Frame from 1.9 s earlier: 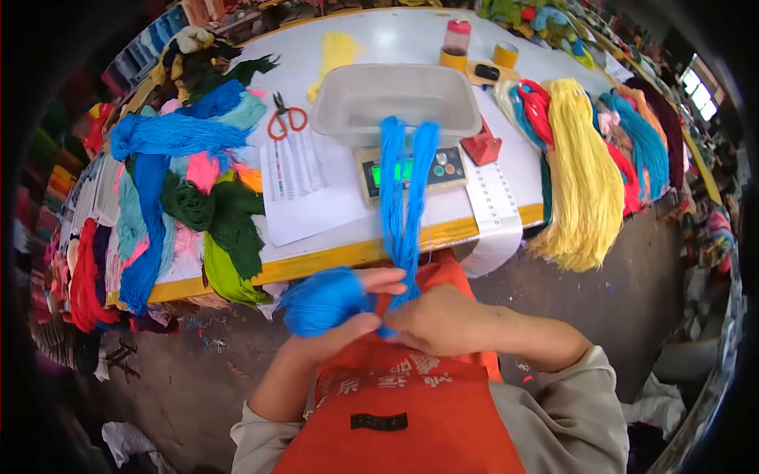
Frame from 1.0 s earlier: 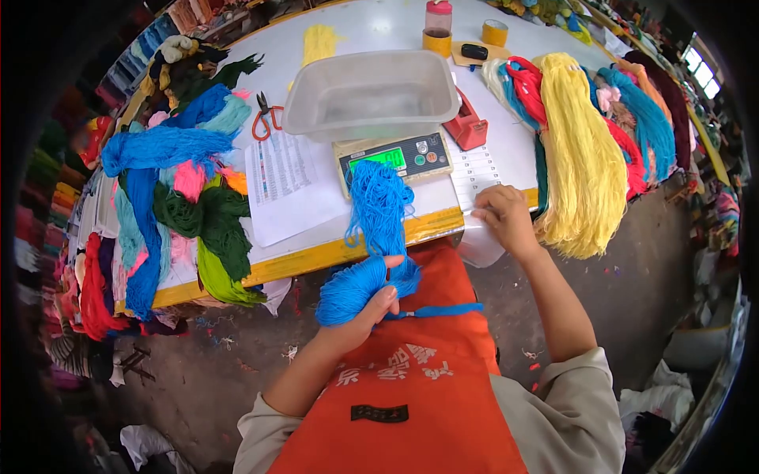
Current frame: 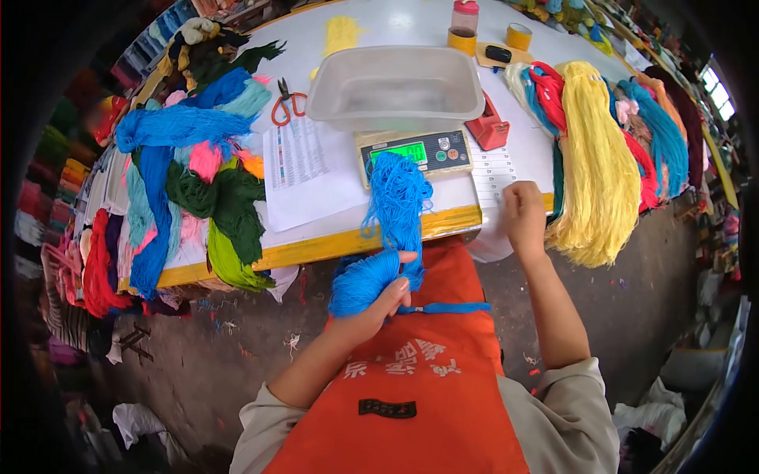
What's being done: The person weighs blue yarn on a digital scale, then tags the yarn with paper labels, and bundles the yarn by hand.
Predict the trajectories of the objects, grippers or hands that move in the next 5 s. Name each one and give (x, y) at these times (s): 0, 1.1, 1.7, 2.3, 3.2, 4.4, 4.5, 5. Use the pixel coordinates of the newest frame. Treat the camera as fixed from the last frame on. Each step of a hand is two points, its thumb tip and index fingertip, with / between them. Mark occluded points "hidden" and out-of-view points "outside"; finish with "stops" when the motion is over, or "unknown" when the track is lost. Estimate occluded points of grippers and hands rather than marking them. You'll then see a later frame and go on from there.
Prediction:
large blue yarn skein: (363, 282) (350, 285) (352, 287) (351, 297) (350, 298) (348, 299) (344, 295) (343, 291)
small blue yarn bundle: (400, 211) (374, 217) (377, 215) (379, 215) (380, 219) (377, 227) stops
small white paper label: hidden (420, 279) (419, 276) (423, 274) (417, 278) (422, 309) (418, 310) (415, 297)
left hand: (404, 281)/(412, 259) (394, 294)/(403, 254) (399, 296)/(402, 254) (402, 296)/(398, 258) (393, 292)/(389, 269) (393, 303)/(394, 310) (391, 300)/(387, 317) (391, 296)/(386, 319)
right hand: (508, 192)/(512, 194) (409, 300)/(411, 276) (402, 290)/(396, 275) (411, 275)/(407, 262) (408, 274)/(403, 261) (404, 304)/(400, 291) (404, 313)/(398, 301) (401, 306)/(402, 297)

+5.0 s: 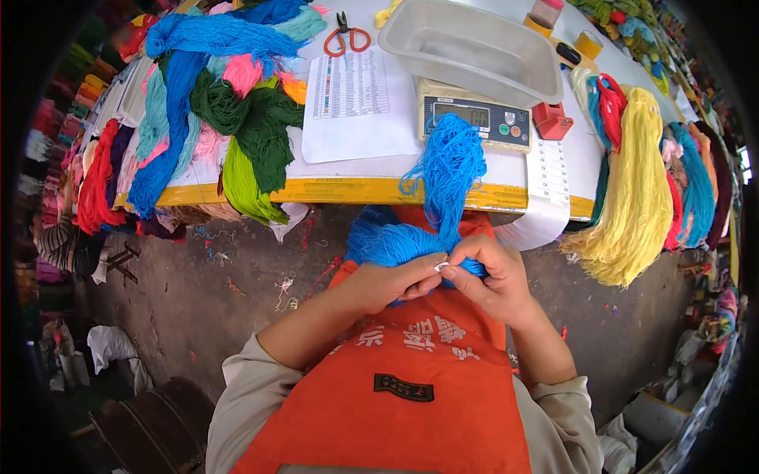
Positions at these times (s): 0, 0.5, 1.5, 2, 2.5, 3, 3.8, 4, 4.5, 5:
large blue yarn skein: (387, 243) (390, 248) (243, 216) (202, 227) (252, 224) (272, 218) (334, 212) (362, 207) (367, 207) (206, 221)
small blue yarn bundle: (449, 181) (450, 184) (447, 244) (424, 284) stops
small white paper label: (441, 267) (447, 256) (451, 239) (458, 293) stops
left hand: (441, 260)/(428, 284) (443, 255)/(443, 281) (224, 204)/(254, 223) (207, 194)/(225, 206) (289, 208)/(303, 228) (317, 214)/(326, 230) (313, 199)/(427, 167) (364, 213)/(442, 175) (411, 211)/(427, 197) (145, 171)/(150, 178)
right hand: (449, 274)/(455, 264) (452, 263)/(461, 248) (549, 267)/(547, 272) (614, 334)/(638, 307) unknown

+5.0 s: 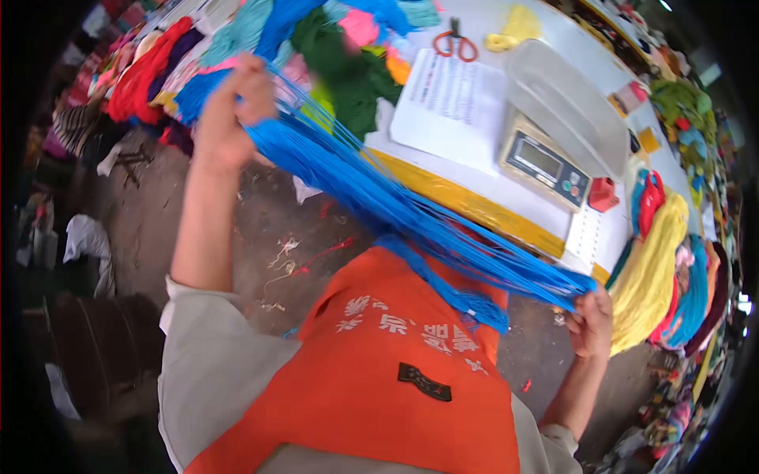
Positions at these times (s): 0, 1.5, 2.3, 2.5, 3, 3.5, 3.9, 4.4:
large blue yarn skein: (291, 148) (355, 143) (359, 148) (360, 147) (428, 203) (462, 239) (469, 239) (472, 239)
small blue yarn bundle: (510, 267) (589, 115) (586, 129) (588, 132) (535, 214) (510, 285) (509, 274) (512, 273)
left hand: (247, 65)/(252, 75) (409, 126)/(404, 131) (411, 131)/(407, 135) (412, 131)/(408, 134) (481, 242)/(501, 216) (502, 268)/(518, 249) (507, 266)/(519, 255) (509, 263)/(516, 255)
right hand: (590, 294)/(583, 290) (625, 102)/(633, 105) (589, 186)/(599, 160) (584, 183)/(592, 160) (476, 303)/(490, 298) (580, 259)/(587, 249) (578, 254)/(586, 240) (594, 249)/(609, 233)

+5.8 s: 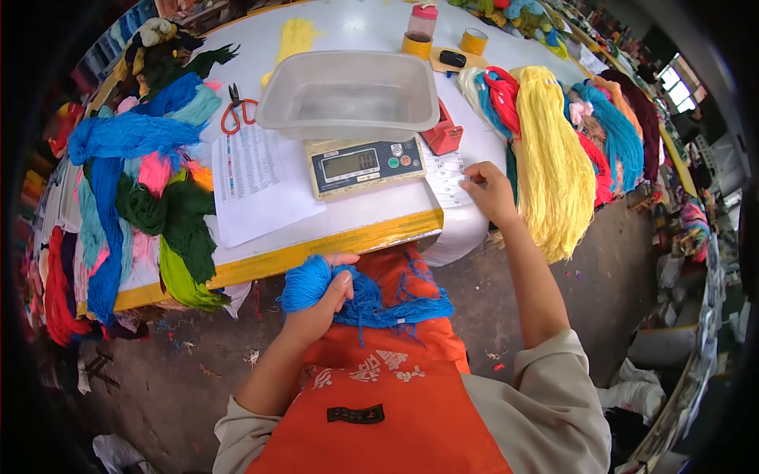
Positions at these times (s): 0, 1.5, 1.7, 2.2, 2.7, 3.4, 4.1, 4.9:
large blue yarn skein: (307, 283) (263, 295) (269, 291) (290, 294) (289, 310) (293, 317) (300, 302) (294, 300)
small blue yarn bundle: (363, 296) (318, 311) (325, 307) (333, 307) (334, 327) (342, 317) (349, 299) (351, 300)
small white paper label: hidden (533, 300) (522, 267) (442, 338) (333, 301) (341, 280) (348, 308) (341, 307)
long white label strip: (455, 204) (433, 259) (506, 221) (441, 208) stops
left hand: (345, 274)/(350, 260) (304, 286)/(309, 256) (309, 280)/(315, 254) (334, 290)/(338, 261) (340, 310)/(343, 269) (346, 306)/(328, 251) (347, 295)/(346, 292) (338, 289)/(338, 313)
right hand: (466, 186)/(469, 175) (521, 288)/(529, 272) (529, 263)/(530, 263) (458, 317)/(459, 317) (348, 299)/(334, 291) (342, 287)/(333, 273) (353, 278)/(346, 258) (349, 310)/(349, 298)

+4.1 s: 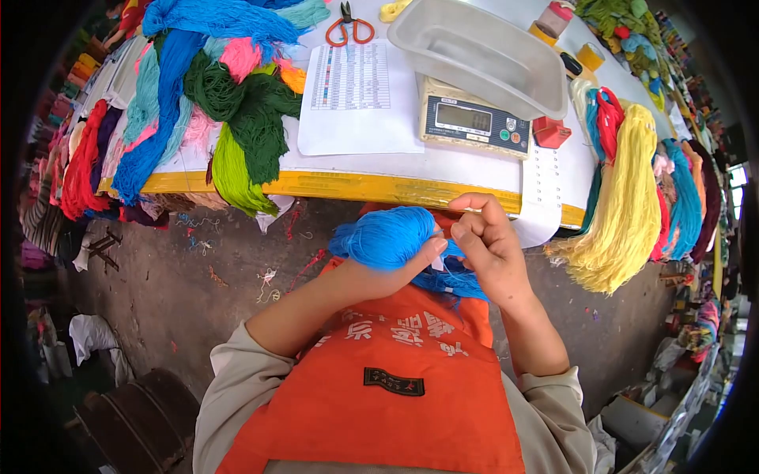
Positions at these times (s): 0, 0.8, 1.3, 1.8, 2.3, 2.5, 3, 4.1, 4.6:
large blue yarn skein: (385, 237) (383, 232) (385, 231) (386, 230) (393, 228) (391, 235) (383, 242) (379, 242) (342, 217)
small blue yarn bundle: (448, 251) (456, 252) (458, 254) (456, 253) (465, 249) (466, 252) (458, 256) (447, 261) (434, 255)
small white paper label: (438, 261) (435, 255) (430, 252) (428, 254) (439, 248) (438, 245) (441, 246) (434, 251) (417, 243)
left hand: (442, 247)/(439, 243) (440, 237)/(427, 262) (439, 237)/(434, 258) (438, 233)/(439, 252) (445, 232)/(451, 247) (446, 243)/(453, 250) (442, 249)/(444, 258) (436, 255)/(435, 257) (382, 219)/(399, 232)
right hand: (456, 231)/(456, 208) (440, 263)/(448, 250) (439, 256)/(448, 249) (442, 249)/(447, 238) (450, 239)/(460, 233) (451, 243)/(461, 234) (445, 259)/(452, 241) (438, 259)/(441, 246) (471, 280)/(471, 265)

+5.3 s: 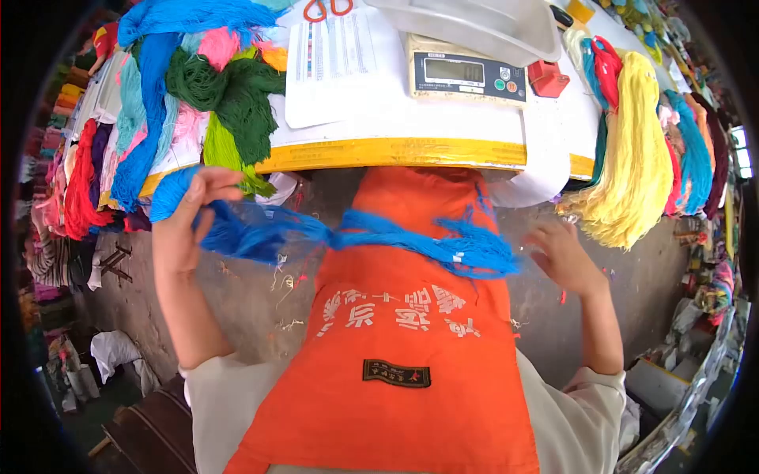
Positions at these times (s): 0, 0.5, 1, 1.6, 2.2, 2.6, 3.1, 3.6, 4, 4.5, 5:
large blue yarn skein: (208, 213) (294, 175) (332, 168) (340, 149) (184, 205) (137, 196) (229, 139) (226, 142) (229, 137) (229, 139) hidden
small blue yarn bundle: hidden hidden hidden hidden (423, 204) (539, 204) outside (472, 1) (481, 9) stops
left hand: (194, 177)/(221, 174) (311, 222)/(407, 116) (394, 194)/(404, 174) (369, 181)/(392, 174) (70, 191)/(74, 189) (103, 146)/(106, 141) (287, 88)/(287, 93) stops
right hand: (537, 254)/(531, 242) (366, 208)/(374, 190) (407, 181)/(411, 172) (432, 174)/(432, 183) (609, 215)/(602, 219) (661, 184)/(650, 173) unknown

